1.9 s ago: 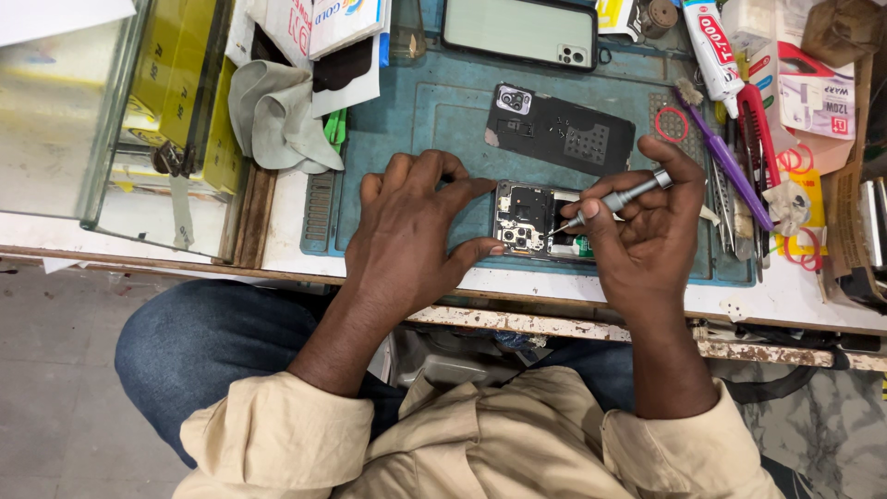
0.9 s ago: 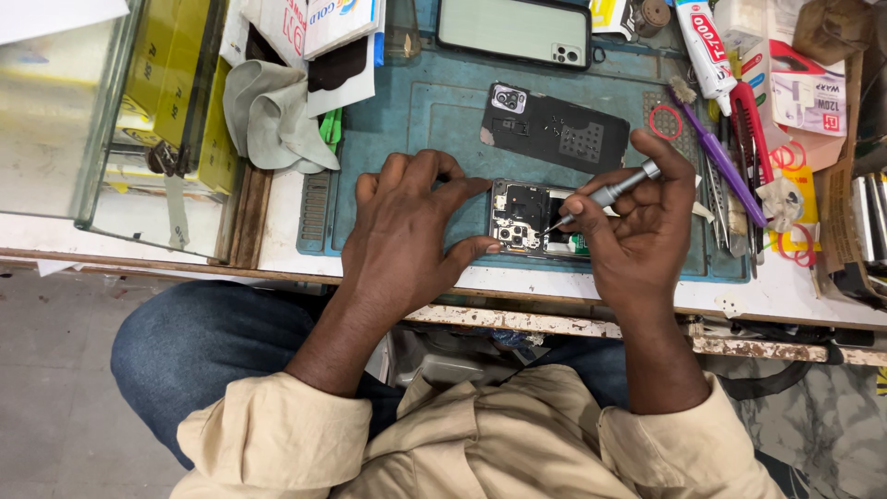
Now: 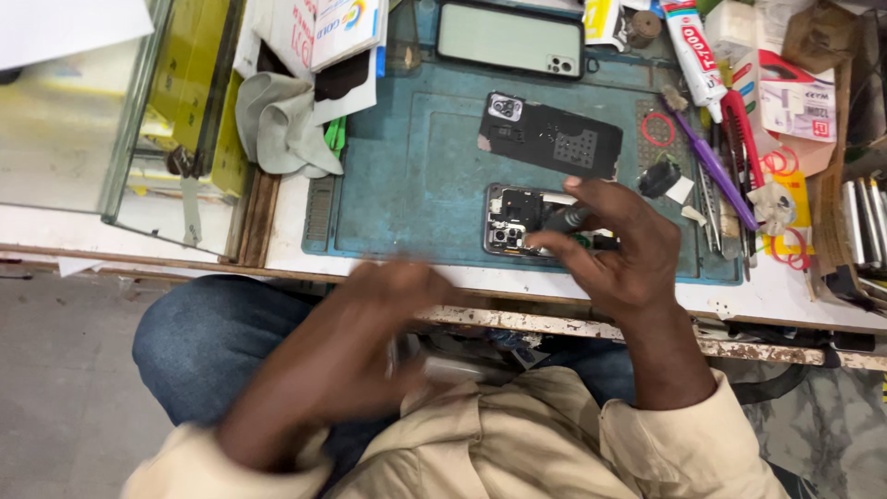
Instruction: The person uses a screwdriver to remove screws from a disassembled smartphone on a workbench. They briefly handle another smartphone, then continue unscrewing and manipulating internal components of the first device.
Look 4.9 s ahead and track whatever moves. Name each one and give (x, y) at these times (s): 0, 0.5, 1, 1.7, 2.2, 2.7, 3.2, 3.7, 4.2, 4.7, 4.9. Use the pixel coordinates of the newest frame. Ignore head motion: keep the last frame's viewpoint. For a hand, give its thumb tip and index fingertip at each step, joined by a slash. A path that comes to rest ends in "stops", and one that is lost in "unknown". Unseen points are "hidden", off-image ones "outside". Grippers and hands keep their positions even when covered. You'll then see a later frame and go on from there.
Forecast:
silver precision screwdriver: (565, 220) (573, 231) (572, 226) (594, 217) (570, 225) (576, 225) (575, 222) (574, 219) (574, 216) (569, 211) (570, 207)
left hand: (439, 379)/(461, 304) (256, 331)/(223, 270) (171, 419)/(251, 319) (225, 492)/(386, 408) (252, 412)/(399, 362) (281, 445)/(416, 391) outside outside outside unknown
right hand: (534, 233)/(574, 176) (558, 244)/(563, 204) (554, 236)/(575, 176) (568, 217)/(602, 161) (550, 227)/(584, 181) (551, 228)/(586, 178) (553, 230)/(581, 173) (549, 232)/(575, 172) (548, 228)/(576, 171) (545, 214)/(578, 166) (549, 209)/(581, 163)

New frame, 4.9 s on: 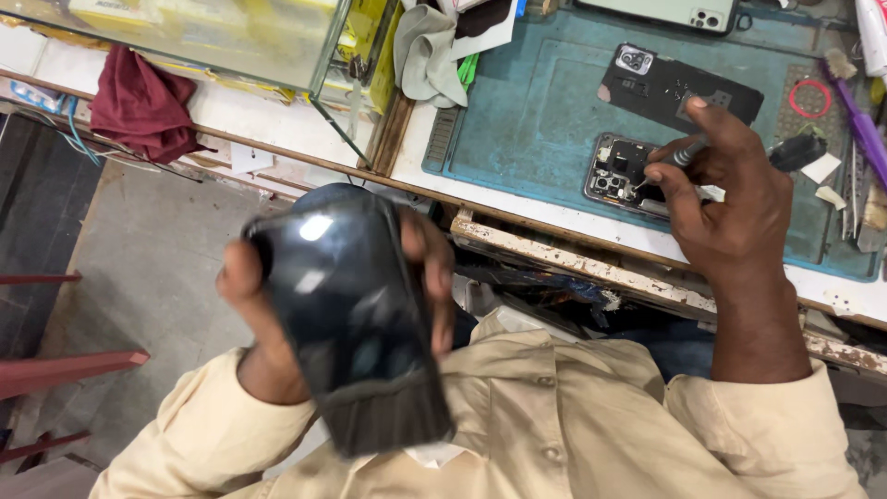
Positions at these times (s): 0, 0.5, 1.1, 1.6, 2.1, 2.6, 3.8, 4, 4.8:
silver precision screwdriver: (676, 158) (683, 163) (679, 159) (673, 162) (681, 157) (678, 163) (719, 179) (738, 192) (770, 196)
black smartphone in a dark case: (352, 322) (501, 189) (507, 129) (509, 119) stops
disassembled smartphone with exposed internals: (651, 180) (651, 180) (651, 180) (651, 180) (651, 180) (664, 174) (696, 184) (712, 185) (748, 191)
left hand: (202, 222)/(428, 257) (514, 138)/(512, 130) (523, 111)/(495, 48) (527, 159)/(503, 72) (597, 197)/(598, 108) (607, 206)/(620, 117) (648, 218)/(655, 130) (656, 222)/(671, 129) (681, 227)/(696, 132)
right hand: (653, 161)/(696, 110) (659, 170)/(700, 107) (665, 171)/(688, 104) (645, 175)/(684, 112) (654, 174)/(699, 104) (654, 180)/(692, 113) (703, 196)/(754, 127) (709, 203)/(777, 143) (744, 214)/(810, 143)

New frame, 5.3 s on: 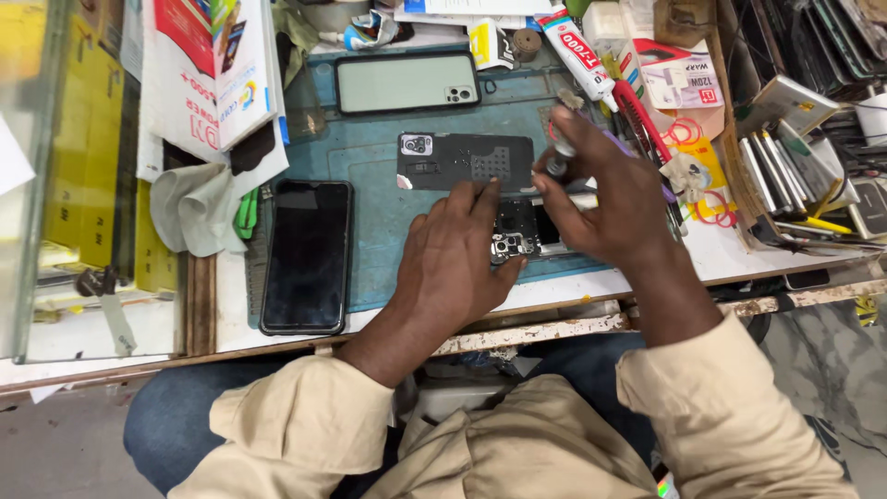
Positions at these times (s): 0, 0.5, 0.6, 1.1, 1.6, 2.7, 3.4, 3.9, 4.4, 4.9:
silver precision screwdriver: (557, 162) (558, 94) (560, 104) (547, 122) (539, 146) (566, 103) (567, 116) (562, 118) (559, 122) (603, 111)
left hand: (517, 264)/(489, 181) (539, 240)/(496, 181) (534, 237)/(496, 176) (561, 447)/(547, 447) (527, 377)/(517, 372) (516, 173)/(513, 157) (505, 178)/(509, 157) (509, 182)/(509, 179) (510, 178)/(513, 173) (505, 192)/(507, 180)
right hand: (540, 176)/(564, 110) (544, 114)/(581, 48) (539, 124)/(575, 59) (531, 136)/(559, 63) (520, 168)/(544, 102) (550, 124)/(569, 65) (554, 125)/(582, 59) (549, 131)/(573, 61) (547, 138)/(569, 69) (583, 128)/(616, 51)

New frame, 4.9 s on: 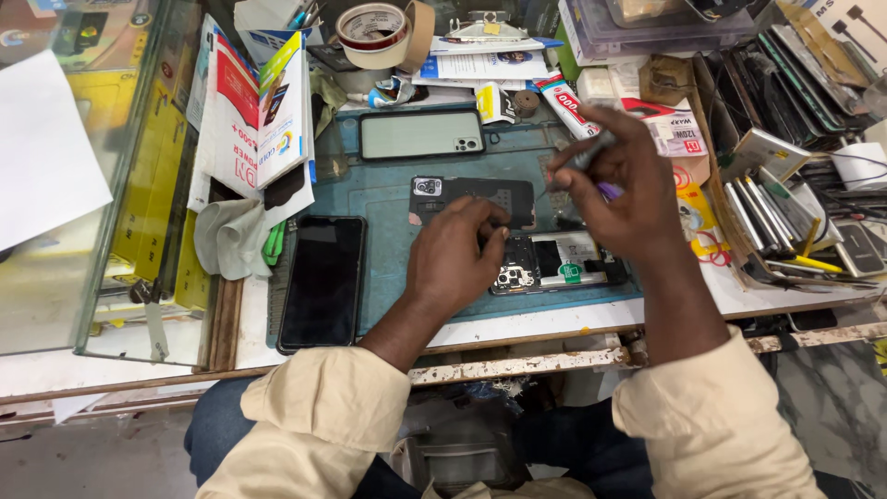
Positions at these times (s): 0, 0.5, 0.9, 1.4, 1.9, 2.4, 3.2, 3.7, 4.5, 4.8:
silver precision screwdriver: (579, 164) (563, 204) (551, 212) (553, 207) (554, 205) (559, 200) (572, 193) (558, 188) (575, 180) (578, 180)
left hand: (498, 235)/(500, 225) (507, 243)/(502, 228) (505, 247)/(500, 236) (505, 245)/(500, 235) (506, 244)/(501, 235) (507, 243)/(501, 233) (505, 240)/(501, 234) (505, 244)/(492, 213) (373, 277)/(329, 230) (377, 274)/(331, 219)
right hand: (564, 178)/(585, 115) (550, 214)/(569, 160) (539, 224)/(554, 172) (546, 216)/(549, 169) (542, 218)/(553, 164) (545, 215)/(556, 164) (556, 204)/(583, 147) (548, 196)/(573, 173) (556, 189)/(586, 160) (559, 188)/(587, 154)

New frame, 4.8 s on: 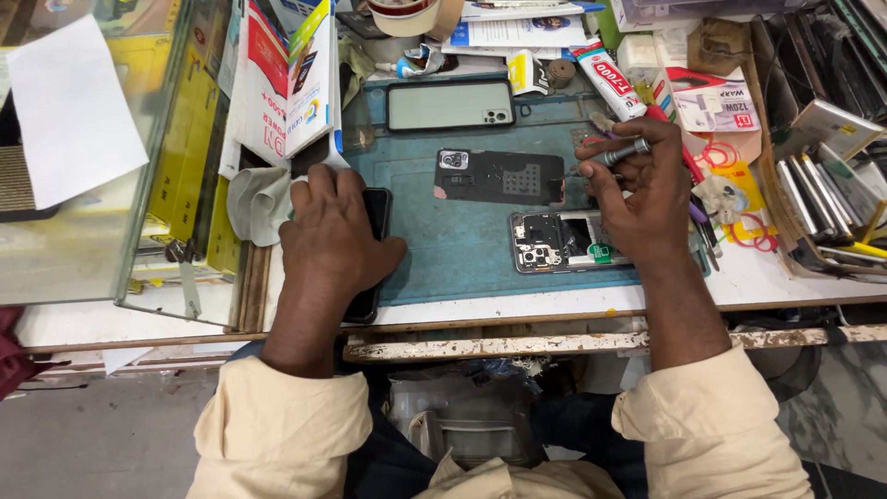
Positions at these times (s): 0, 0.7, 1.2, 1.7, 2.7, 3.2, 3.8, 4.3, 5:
left hand: (396, 247)/(351, 190) (389, 235)/(348, 174) (354, 233)/(370, 186) (336, 218)/(348, 201) (317, 214)/(315, 220) (331, 220)/(326, 237) (327, 213)/(321, 228) (323, 213)/(314, 231) (327, 221)/(314, 245)

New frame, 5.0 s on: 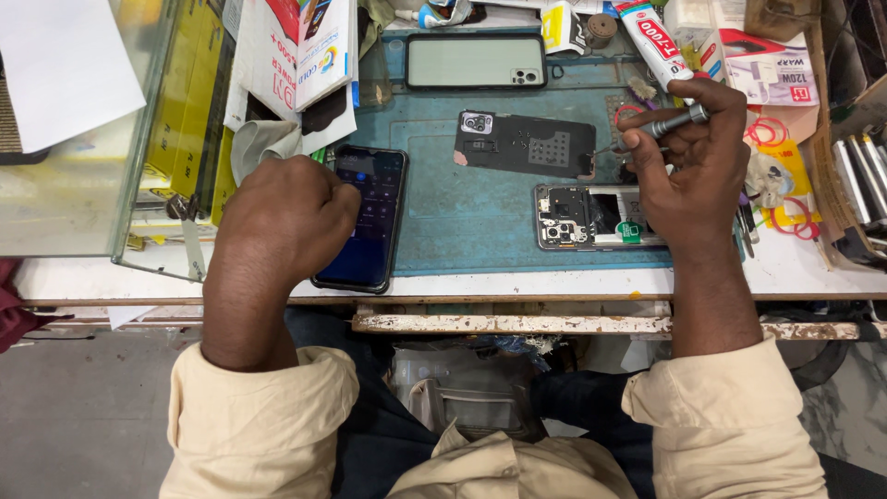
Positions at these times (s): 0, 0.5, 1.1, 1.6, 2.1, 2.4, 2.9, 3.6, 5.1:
silver precision screwdriver: (658, 128) (657, 128) (658, 127) (659, 128) (659, 126) (658, 127) (663, 146) (642, 153) (625, 162)
left hand: (345, 185)/(330, 210) (344, 186)/(330, 209) (345, 188)/(331, 213) (343, 179)/(333, 198) (343, 186)/(332, 209) (343, 183)/(332, 205) (541, 200)/(557, 178) (569, 202)/(565, 198) (566, 268)/(545, 188)
right hand: (631, 131)/(679, 100) (631, 132)/(677, 99) (630, 131)/(679, 98) (631, 132)/(680, 99) (630, 130)/(679, 100) (633, 135)/(678, 99) (648, 138)/(704, 100) (628, 157)/(672, 111) (601, 171)/(635, 117)

